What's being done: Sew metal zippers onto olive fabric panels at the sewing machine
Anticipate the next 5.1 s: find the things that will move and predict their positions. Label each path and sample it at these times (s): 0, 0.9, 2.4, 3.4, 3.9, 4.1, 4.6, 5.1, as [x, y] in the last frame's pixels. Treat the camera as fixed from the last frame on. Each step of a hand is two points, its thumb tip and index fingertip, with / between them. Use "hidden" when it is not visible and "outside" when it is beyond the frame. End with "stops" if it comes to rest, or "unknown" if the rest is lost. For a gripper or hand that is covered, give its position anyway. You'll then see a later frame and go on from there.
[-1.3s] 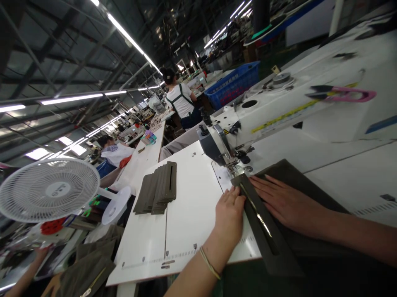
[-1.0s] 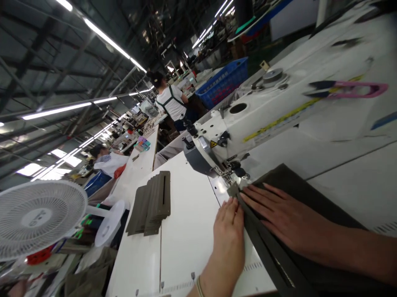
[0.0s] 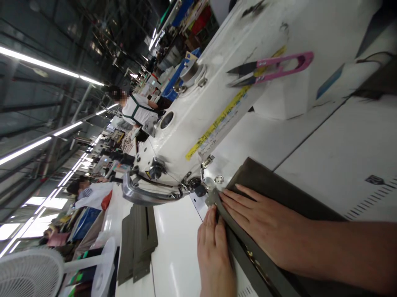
slotted olive fabric strip: [245, 252] [251, 252] [239, 230] [228, 228] [231, 220] [232, 220] [228, 214] [220, 204]
olive fabric panel with metal zipper: [279, 227] [278, 241] [252, 206] [257, 209] [259, 203] [261, 203] [252, 194] [242, 185]
left hand: [215, 236]/[221, 215] [226, 230]/[227, 218] [214, 210]/[217, 200] [215, 212]/[217, 199] [223, 223]/[224, 211] [231, 224]/[226, 212] [222, 214]/[222, 205] [216, 207]/[218, 203]
right hand: [233, 235]/[217, 210] [248, 228]/[217, 221] [235, 206]/[211, 197] [262, 276]/[261, 275] [263, 260]/[247, 256] [269, 264]/[248, 259] [259, 252]/[244, 250] [241, 233]/[234, 233]

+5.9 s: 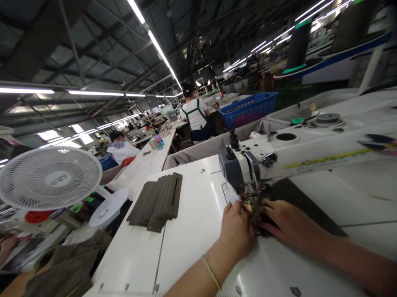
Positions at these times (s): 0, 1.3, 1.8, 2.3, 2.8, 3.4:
slotted olive fabric strip: [256, 212] [263, 211] [261, 214] [259, 206] [255, 204] [253, 204]
olive fabric panel with metal zipper: [292, 206] [296, 207] [295, 207] [290, 200] [286, 196] [285, 194]
left hand: [252, 222]/[256, 215] [256, 228]/[260, 215] [258, 232]/[263, 227] [254, 219]/[257, 217] [250, 215]/[250, 211] [249, 211]/[250, 211]
right hand: [264, 215]/[260, 217] [263, 204]/[261, 203] [279, 241]/[263, 236] [270, 224]/[264, 229] unknown

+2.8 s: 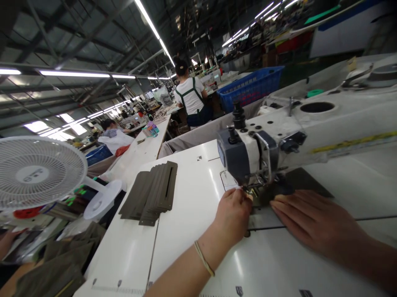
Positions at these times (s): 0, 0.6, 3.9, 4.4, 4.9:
slotted olive fabric strip: [257, 194] [255, 194] [303, 189] [301, 189] [301, 181]
olive fabric panel with metal zipper: [294, 185] [295, 183] [323, 223] [322, 226] [323, 227]
left hand: [251, 206]/[251, 202] [250, 202]/[251, 202] [244, 200]/[248, 198] [248, 205]/[251, 200] [250, 202]/[253, 202]

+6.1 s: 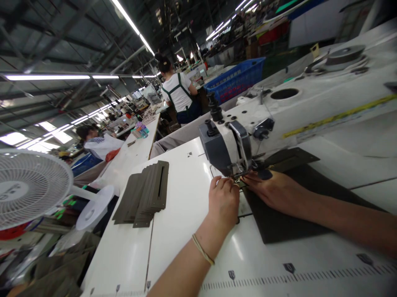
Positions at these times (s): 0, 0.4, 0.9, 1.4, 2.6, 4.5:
slotted olive fabric strip: [279, 163] [278, 161] [265, 222] [271, 196] [275, 193] [250, 184]
olive fabric panel with metal zipper: [297, 200] [294, 197] [294, 224] [295, 248] [303, 243] [299, 172]
left hand: [237, 186]/[238, 189] [236, 186]/[237, 188] [241, 216]/[245, 211] [240, 200]/[251, 197] [259, 205]/[270, 195] [234, 189]/[237, 188]
right hand: [252, 183]/[242, 183] [248, 181]/[243, 178] [292, 280]/[274, 239] [302, 218]/[299, 220] [297, 203]/[293, 208] unknown

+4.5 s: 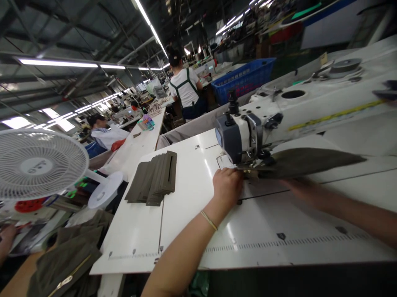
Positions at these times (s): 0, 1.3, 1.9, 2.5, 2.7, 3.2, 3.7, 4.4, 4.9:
slotted olive fabric strip: [253, 173] [262, 210] [261, 209] [268, 210] [268, 210] [270, 211] [268, 208] [261, 202] [267, 207]
olive fabric panel with metal zipper: [298, 163] [296, 205] [297, 203] [302, 206] [303, 202] [301, 200] [301, 200] [298, 194] [294, 191]
left hand: [239, 177]/[241, 177] [238, 183]/[239, 186] [241, 182]/[239, 185] [238, 180]/[243, 174] [245, 178]/[247, 176] [248, 179]/[248, 180] [244, 179]/[244, 178] [244, 188]/[249, 184] [248, 188]/[252, 185]

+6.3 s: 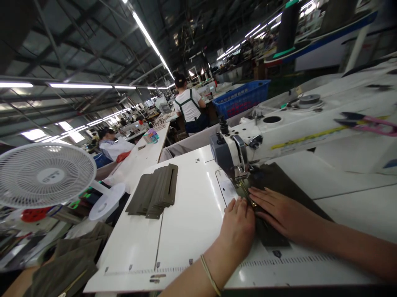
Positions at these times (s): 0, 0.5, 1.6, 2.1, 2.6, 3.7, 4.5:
slotted olive fabric strip: [257, 213] [257, 209] [251, 200] [244, 193] [245, 193] [248, 194] [245, 185]
olive fabric panel with metal zipper: [282, 198] [281, 195] [278, 192] [272, 187] [266, 186] [268, 186] [265, 176]
left hand: [250, 215]/[251, 206] [247, 208]/[252, 204] [245, 202]/[248, 197] [240, 194]/[243, 195] [239, 199]/[243, 191] [241, 198]/[246, 189] [245, 197]/[242, 199]
right hand: [261, 208]/[247, 197] [259, 203]/[247, 194] [265, 211]/[250, 210] [259, 201]/[245, 201] unknown

